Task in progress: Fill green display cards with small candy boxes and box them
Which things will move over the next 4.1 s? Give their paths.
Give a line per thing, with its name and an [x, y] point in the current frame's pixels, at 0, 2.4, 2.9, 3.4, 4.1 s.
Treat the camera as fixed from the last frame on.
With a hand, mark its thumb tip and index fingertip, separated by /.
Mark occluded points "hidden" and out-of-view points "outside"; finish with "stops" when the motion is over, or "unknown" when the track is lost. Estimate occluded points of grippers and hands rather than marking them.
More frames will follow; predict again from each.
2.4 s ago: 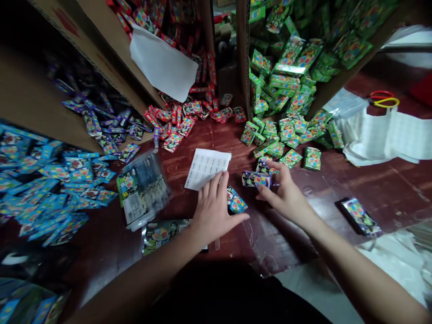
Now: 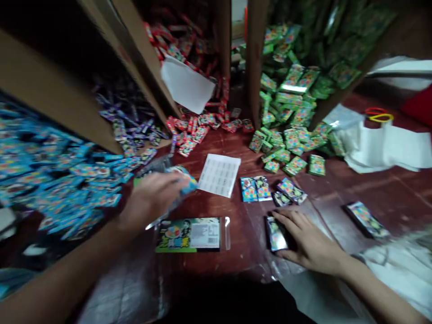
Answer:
blue candy box: [184, 181] [252, 203] stops
purple candy box: [276, 233] [269, 203] stops
blue candy box: hidden hidden hidden [234, 232] [253, 247]
purple candy box: [281, 199] [289, 229] [289, 244] [290, 248] [282, 249]
right hand: [281, 252]/[274, 216] [289, 250]/[292, 206] [288, 271]/[281, 231] [291, 283]/[294, 232] [286, 270]/[280, 237]

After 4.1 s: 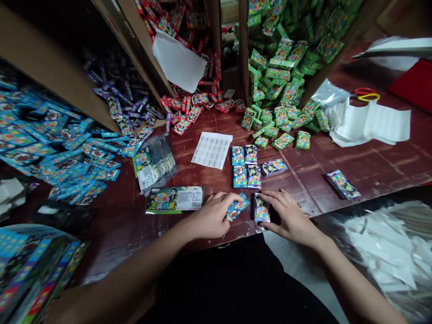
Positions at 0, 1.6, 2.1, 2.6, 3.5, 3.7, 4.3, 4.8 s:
blue candy box: [236, 207] [236, 198] stops
purple candy box: [262, 208] [255, 199] stops
blue candy box: hidden hidden [101, 171] [143, 135] [296, 171] [310, 173] [293, 175] [247, 184]
purple candy box: [273, 167] [282, 175] [287, 180] [294, 186] [304, 187] [304, 186] [302, 183] [267, 188]
right hand: [264, 223]/[260, 196] [289, 184]/[291, 156] unknown

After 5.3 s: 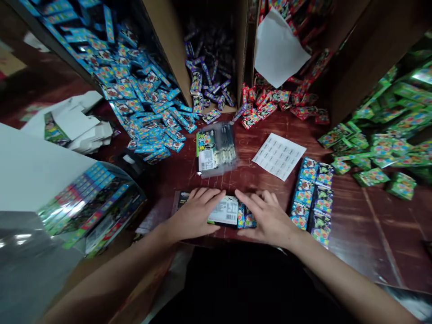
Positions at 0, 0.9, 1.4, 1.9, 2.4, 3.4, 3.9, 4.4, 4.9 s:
green display card sleeve: [211, 209] [235, 186] [244, 179] [244, 179] [244, 179] [244, 179] [242, 188] [216, 207] [216, 203]
purple candy box: [250, 215] [260, 185] hidden hidden hidden hidden hidden hidden hidden
red candy box: hidden hidden [258, 110] [264, 164] [234, 224] [237, 226] [295, 206] [250, 205] [242, 206]
green candy box: hidden hidden [363, 149] [358, 163] [259, 226] [251, 227] [321, 219] [264, 208] [253, 208]
left hand: [216, 224]/[225, 193] [239, 204]/[245, 173] [250, 121]/[258, 118] [260, 155]/[261, 147] [235, 241]/[238, 201] [233, 258]/[244, 205] [251, 207]/[258, 177] [221, 225]/[228, 193] [221, 220]/[230, 192]
right hand: [243, 233]/[240, 190] [265, 199]/[265, 176] [364, 148]/[377, 136] [358, 173]/[357, 162] [265, 237]/[265, 211] [241, 247]/[246, 199] [294, 228]/[317, 191] [255, 223]/[252, 190] [255, 223]/[249, 195]

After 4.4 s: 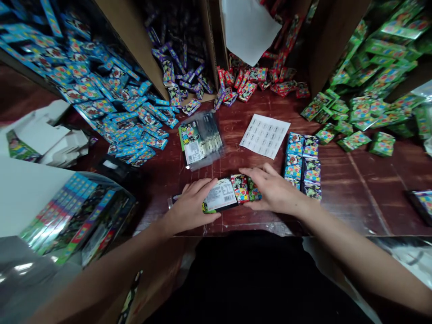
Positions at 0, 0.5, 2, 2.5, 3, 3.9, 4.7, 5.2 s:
green display card sleeve: [208, 197] [208, 194] [252, 177] [249, 176] [252, 170] [254, 150] stops
white sticker sheet: [265, 136] [265, 136] [265, 136] [265, 136] [261, 134] [251, 130] [249, 136] [250, 132]
green candy box: [253, 188] [244, 191] hidden hidden hidden hidden hidden hidden
left hand: [215, 214]/[217, 181] [216, 209]/[220, 180] [240, 160]/[241, 160] [244, 156]/[244, 160] [247, 163]/[246, 164] [244, 104]/[241, 105] [251, 137]/[252, 134] [253, 136]/[253, 133]
right hand: [247, 205]/[239, 173] [249, 205]/[239, 180] [264, 165]/[260, 161] [257, 155]/[258, 158] [262, 135]/[258, 132] [264, 102]/[264, 106] [264, 118]/[263, 120] [258, 115]/[252, 106]

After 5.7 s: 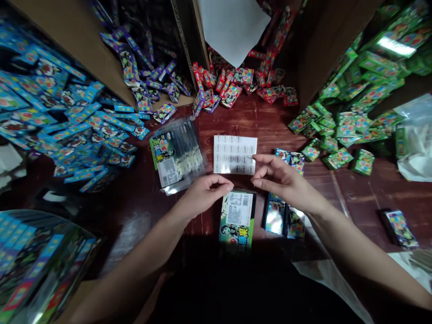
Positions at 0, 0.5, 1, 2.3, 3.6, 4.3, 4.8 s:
green display card sleeve: [237, 222] [239, 243] [236, 236] [244, 241] [250, 249] [247, 241] [137, 241]
left hand: [232, 187]/[233, 189] [232, 202]/[236, 200] [234, 202]/[234, 201] [231, 224]/[222, 194] [244, 218]/[244, 216] [244, 220]/[244, 217] [129, 201]/[129, 196]
right hand: [257, 183]/[254, 160] [262, 187]/[260, 161] [244, 203]/[243, 162] [258, 214]/[273, 177] [264, 213]/[277, 171] [254, 217]/[250, 207] [176, 205]/[163, 185]

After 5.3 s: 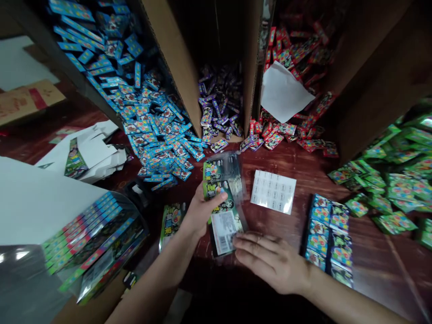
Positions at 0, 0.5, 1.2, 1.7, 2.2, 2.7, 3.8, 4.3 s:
green display card sleeve: [221, 209] [260, 241] [264, 233] [247, 237] [247, 237] [247, 237] [249, 250] [262, 255]
blue candy box: [315, 261] [315, 261] [315, 261] [315, 261] [315, 261] [315, 261] [317, 269] [311, 283]
purple candy box: [342, 277] [342, 277] [342, 277] [342, 277] [342, 277] [342, 277] [340, 292] [330, 294]
left hand: [227, 194]/[221, 185] [286, 232]/[289, 221] [269, 227]/[266, 223] [223, 187]/[219, 173] [196, 141]/[193, 143] [226, 226]/[255, 232] [262, 279]/[275, 243] [276, 285]/[290, 250]
right hand: [250, 264]/[235, 258] [290, 221]/[290, 213] [276, 228]/[275, 230] [262, 182]/[264, 169] [215, 143]/[218, 134] [296, 219]/[290, 189] [322, 294]/[332, 258] outside/[330, 271]

